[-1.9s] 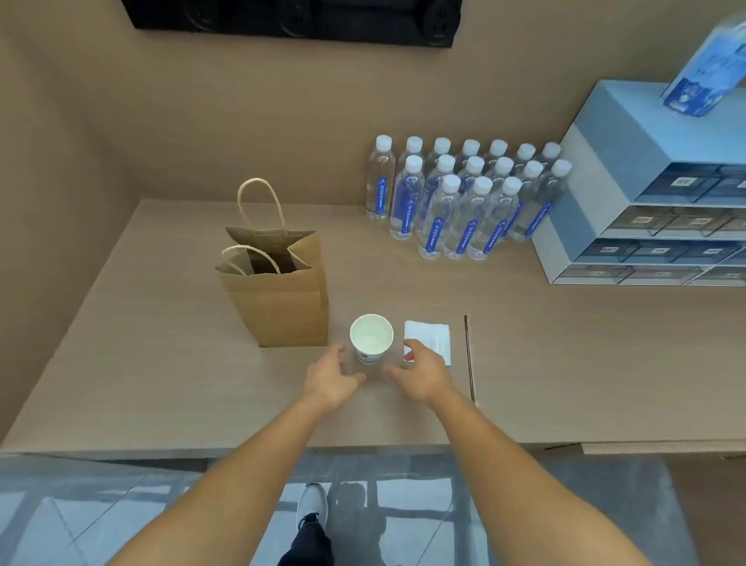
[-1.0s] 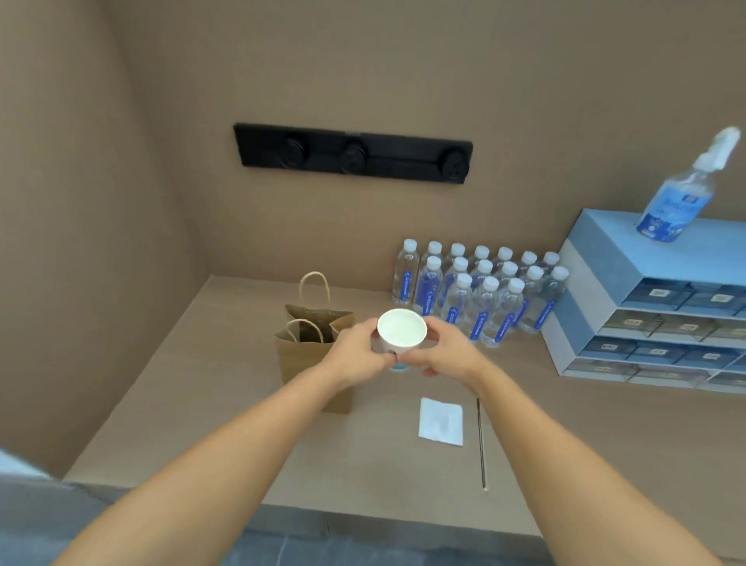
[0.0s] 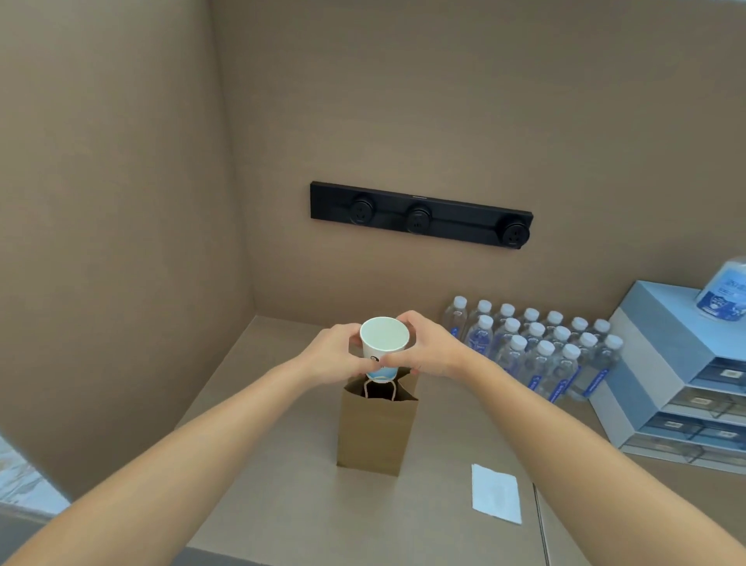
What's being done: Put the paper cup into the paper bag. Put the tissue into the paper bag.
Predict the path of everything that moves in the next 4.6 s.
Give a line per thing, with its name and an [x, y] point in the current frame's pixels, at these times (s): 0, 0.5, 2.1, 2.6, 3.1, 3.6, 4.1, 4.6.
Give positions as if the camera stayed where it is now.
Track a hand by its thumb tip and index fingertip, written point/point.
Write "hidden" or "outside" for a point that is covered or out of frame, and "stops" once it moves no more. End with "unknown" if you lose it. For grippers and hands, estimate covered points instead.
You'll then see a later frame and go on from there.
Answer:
white paper cup: [384, 344] [384, 362] [357, 400] [359, 404] [360, 407] stops
white folded tissue: [497, 494] [497, 494] [497, 494] [497, 494] [497, 494] [497, 494] [482, 490] [489, 504]
brown paper bag: [377, 425] [377, 425] [374, 406] stops
left hand: [380, 364]/[381, 340] [363, 385]/[365, 379] [351, 398]/[340, 386] [353, 395]/[342, 381] [351, 394]/[340, 380] [322, 372]/[328, 368] [316, 445]/[302, 428] [317, 448]/[302, 430]
right hand: [379, 361]/[389, 328] [379, 371]/[389, 344] [362, 393]/[363, 385] unknown

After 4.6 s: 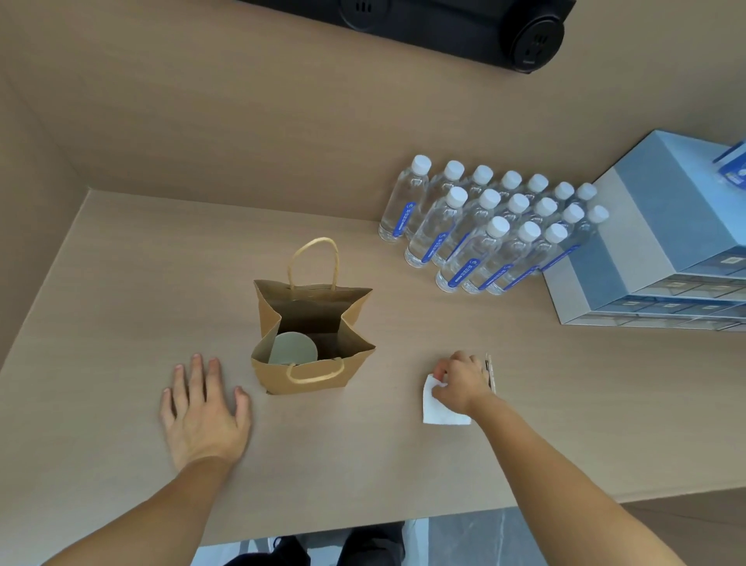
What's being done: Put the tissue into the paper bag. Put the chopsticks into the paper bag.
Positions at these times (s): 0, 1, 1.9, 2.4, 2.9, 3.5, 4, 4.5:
white folded tissue: [444, 403] [296, 299] [305, 338] stops
thin wrapped chopsticks: [491, 376] [491, 376] [491, 376] [490, 381] [487, 380] [429, 370] [386, 257] [339, 308]
right hand: [438, 386]/[435, 382] [332, 286]/[332, 298] [409, 285]/[404, 292] [464, 397]/[482, 392] [475, 403]/[487, 399] [422, 366]/[429, 373] [373, 288]/[372, 284] [345, 323]/[345, 322]

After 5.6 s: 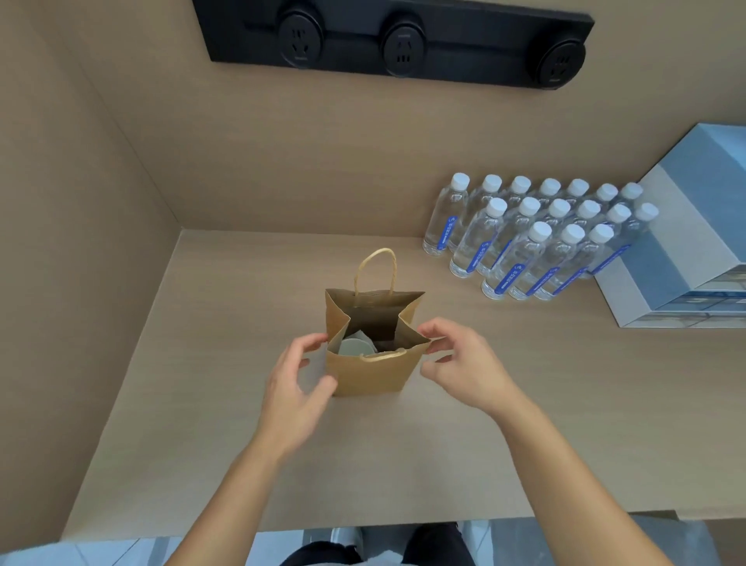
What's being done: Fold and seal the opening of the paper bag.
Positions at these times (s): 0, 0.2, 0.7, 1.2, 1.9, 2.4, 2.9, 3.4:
brown paper bag: [373, 347] [372, 352] [371, 359] [369, 370] [368, 366] [371, 361] [384, 357] [399, 329]
left hand: [330, 374]/[326, 336] [349, 361]/[359, 330] [323, 346]/[346, 335] [365, 350]/[371, 343] [334, 353]/[335, 337] [347, 348]/[348, 343] [354, 343]/[345, 354] [357, 306]/[356, 304]
right hand: [425, 366]/[411, 341] [401, 355]/[389, 332] [415, 352]/[411, 341] [372, 355]/[366, 343] [394, 355]/[397, 353] [394, 354]/[394, 355] [409, 351]/[408, 358] [422, 318]/[418, 327]

